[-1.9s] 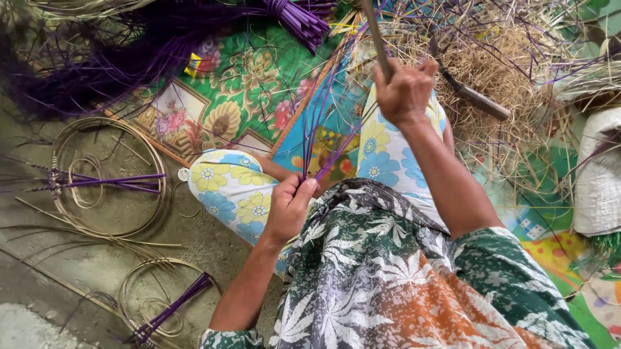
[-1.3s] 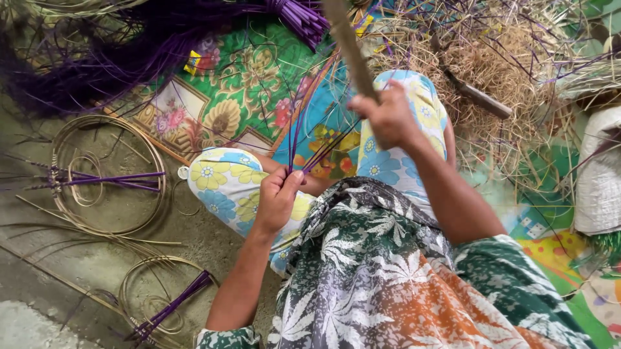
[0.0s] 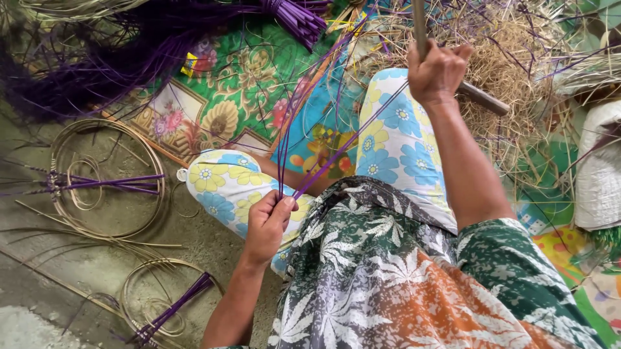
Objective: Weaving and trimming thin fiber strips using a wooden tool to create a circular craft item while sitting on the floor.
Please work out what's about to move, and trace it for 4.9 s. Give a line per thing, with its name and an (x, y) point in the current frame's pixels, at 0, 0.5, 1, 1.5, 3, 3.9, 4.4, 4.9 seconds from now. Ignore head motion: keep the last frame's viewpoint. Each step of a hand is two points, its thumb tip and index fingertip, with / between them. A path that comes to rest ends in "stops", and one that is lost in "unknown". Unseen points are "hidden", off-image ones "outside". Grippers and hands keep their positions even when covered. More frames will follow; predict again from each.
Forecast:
flat wooden scraping stick: (420, 27) (456, 34) (282, 226) (279, 243) (312, 62) (289, 67) (245, 120) (350, 49)
small bunch of thin purple fiber strips: (325, 167) (288, 170) (276, 176) (280, 160) (306, 157) (304, 165) (300, 148) (317, 174)
left hand: (289, 201)/(294, 210) (268, 191)/(273, 197) (264, 185)/(270, 197) (290, 206)/(289, 185) (300, 169)/(303, 177) (295, 180)/(302, 193) (300, 178)/(308, 177) (301, 199)/(308, 212)
right hand: (413, 38)/(419, 50) (427, 52)/(416, 56) (298, 189)/(288, 178) (281, 185)/(284, 183) (313, 94)/(325, 108) (312, 133)/(320, 139) (286, 165)/(301, 169) (347, 83)/(363, 98)

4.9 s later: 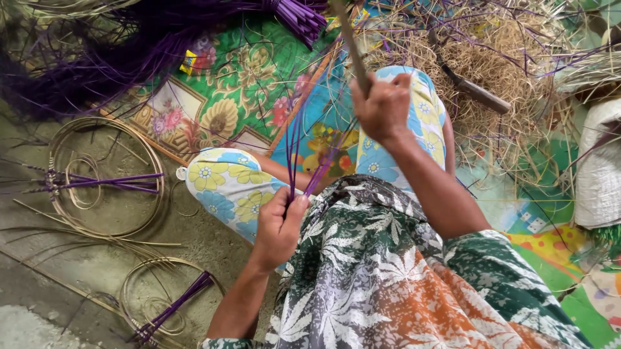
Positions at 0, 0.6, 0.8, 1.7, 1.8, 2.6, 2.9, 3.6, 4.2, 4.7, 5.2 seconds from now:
flat wooden scraping stick: (351, 47) (394, 49) (321, 61) (310, 63) (327, 58) (407, 47) (294, 94) (424, 41) (290, 146) (356, 53) (488, 31)
small bunch of thin purple fiber strips: (318, 173) (297, 131) (306, 139) (323, 142) (342, 149) (347, 158) (322, 166) (356, 159) (305, 169) (319, 160) (335, 171)
left hand: (302, 197)/(308, 210) (218, 153)/(207, 148) (296, 148)/(299, 131) (336, 148)/(335, 158) (342, 154)/(339, 164) (330, 174)/(329, 181) (332, 166)/(332, 179) (317, 199)/(317, 204) (305, 161)/(303, 170) (312, 164)/(317, 171) (297, 202)/(297, 207)
right hand: (348, 81)/(364, 96) (381, 86)/(379, 96) (330, 113)/(345, 124) (331, 117)/(346, 127) (342, 108)/(356, 119) (396, 90)/(387, 99) (317, 148)/(331, 157) (420, 67)/(427, 72) (307, 159)/(310, 161) (342, 89)/(352, 104) (467, 41)/(457, 62)

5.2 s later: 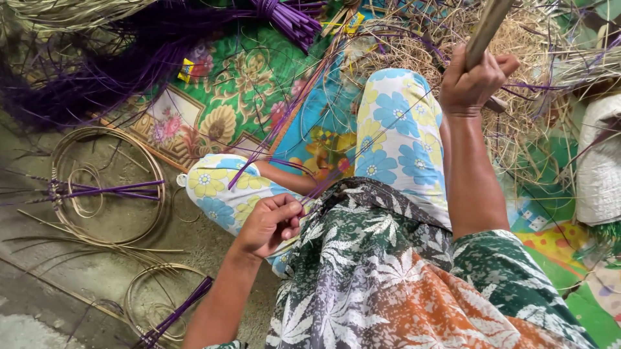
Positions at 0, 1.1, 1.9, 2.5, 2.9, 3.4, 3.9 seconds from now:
flat wooden scraping stick: (485, 31) (413, 39) (297, 68) (298, 88) (368, 53) (476, 38) (285, 98)
small bunch of thin purple fiber strips: (335, 174) (341, 163) (324, 152) (331, 155) (353, 159) (347, 181) (316, 175)
left hand: (298, 207)/(297, 212) (294, 211)/(290, 222) (323, 148)/(330, 156) (339, 151)/(332, 164) (347, 172)/(340, 180) (308, 217)/(305, 222) (324, 177)/(321, 187)
right hand: (464, 41)/(455, 63) (408, 69)/(416, 76) (322, 123)/(334, 127) (325, 131)/(341, 134) (370, 91)/(382, 104) (464, 54)/(467, 67) (308, 156)/(324, 160)

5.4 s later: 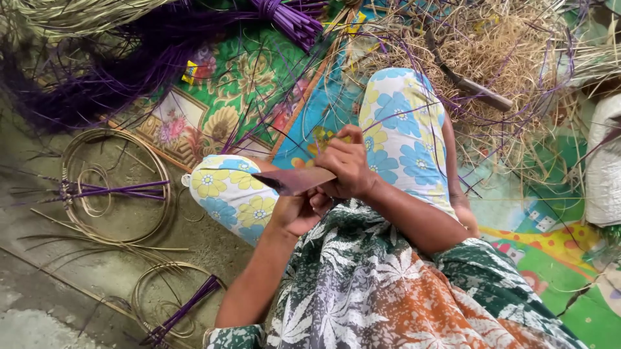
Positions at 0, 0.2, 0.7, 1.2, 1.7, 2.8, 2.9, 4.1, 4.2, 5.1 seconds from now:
flat wooden scraping stick: (301, 179) (318, 121) (434, 37) (337, 58) (266, 88) (288, 88) (287, 89) (382, 48) (399, 44) (299, 76)
small bunch of thin purple fiber strips: (315, 189) (327, 180) (332, 194) (314, 166) (310, 178) (314, 159) (314, 160) (344, 174) (343, 177) (327, 177)
left hand: (313, 179)/(302, 190) (316, 168)/(316, 178) (312, 208)/(313, 215) (304, 180)/(304, 190) (309, 186)/(304, 200) (314, 160)/(317, 165) (316, 160)/(317, 167) (320, 212)/(317, 217) (314, 219)/(311, 223) (325, 192)/(319, 202)
right hand: (310, 182)/(313, 165) (323, 135)/(329, 144) (415, 55)/(411, 73) (334, 106)/(339, 135) (298, 138)/(314, 142) (308, 136)/(327, 138) (308, 136)/(324, 138) (382, 71)/(387, 87) (396, 63)/(398, 72) (324, 115)/(338, 123)

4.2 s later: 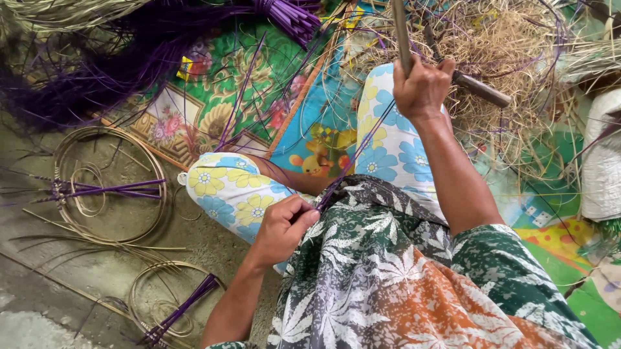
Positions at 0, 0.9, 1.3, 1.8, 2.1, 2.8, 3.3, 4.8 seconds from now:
flat wooden scraping stick: (402, 37) (300, 69) (384, 35) (267, 149) (273, 174) (352, 37) (390, 32) (338, 50)
small bunch of thin purple fiber strips: (344, 173) (328, 172) (339, 170) (309, 187) (312, 189) (325, 185) (309, 177) (323, 117)
left hand: (315, 215)/(312, 219) (326, 187)/(319, 198) (308, 220)/(307, 224) (298, 173)/(302, 181) (305, 177)/(305, 189) (310, 203)/(310, 209) (299, 203)/(300, 207) (229, 163)/(212, 136)
right hand: (399, 56)/(401, 66) (325, 110)/(339, 118) (387, 56)/(391, 69) (297, 168)/(304, 171) (299, 173)/(302, 169) (351, 59)/(352, 73) (379, 50)/(382, 66) (352, 92)/(364, 105)

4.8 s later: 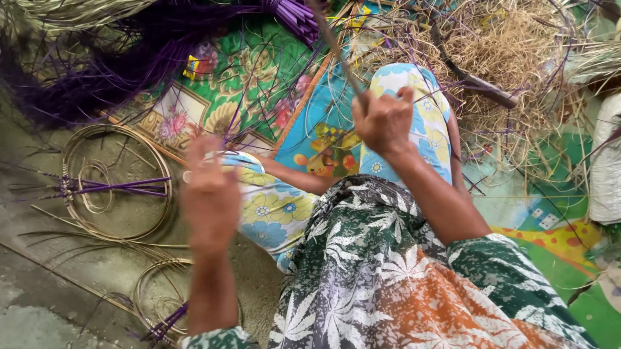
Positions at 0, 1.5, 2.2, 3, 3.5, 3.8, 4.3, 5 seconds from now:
flat wooden scraping stick: (340, 56) (294, 111) (408, 45) (273, 143) (325, 59) (407, 34) (325, 79) (375, 45)
small bunch of thin purple fiber strips: (325, 121) (336, 181) (357, 173) (322, 202) (342, 177) (350, 178) (324, 184) (317, 216)
left hand: (232, 168)/(216, 141) (334, 170)/(336, 178) (331, 214)/(329, 223) (326, 198)/(328, 206) (330, 200)/(333, 214) (324, 219)/(327, 228) (311, 192)/(311, 200) (290, 199)/(293, 211)
right hand: (354, 97)/(366, 109) (325, 142)/(339, 150) (407, 58)/(409, 75) (310, 184)/(322, 182) (346, 104)/(358, 115) (404, 52)/(409, 68) (341, 145)/(330, 145) (359, 83)/(370, 95)

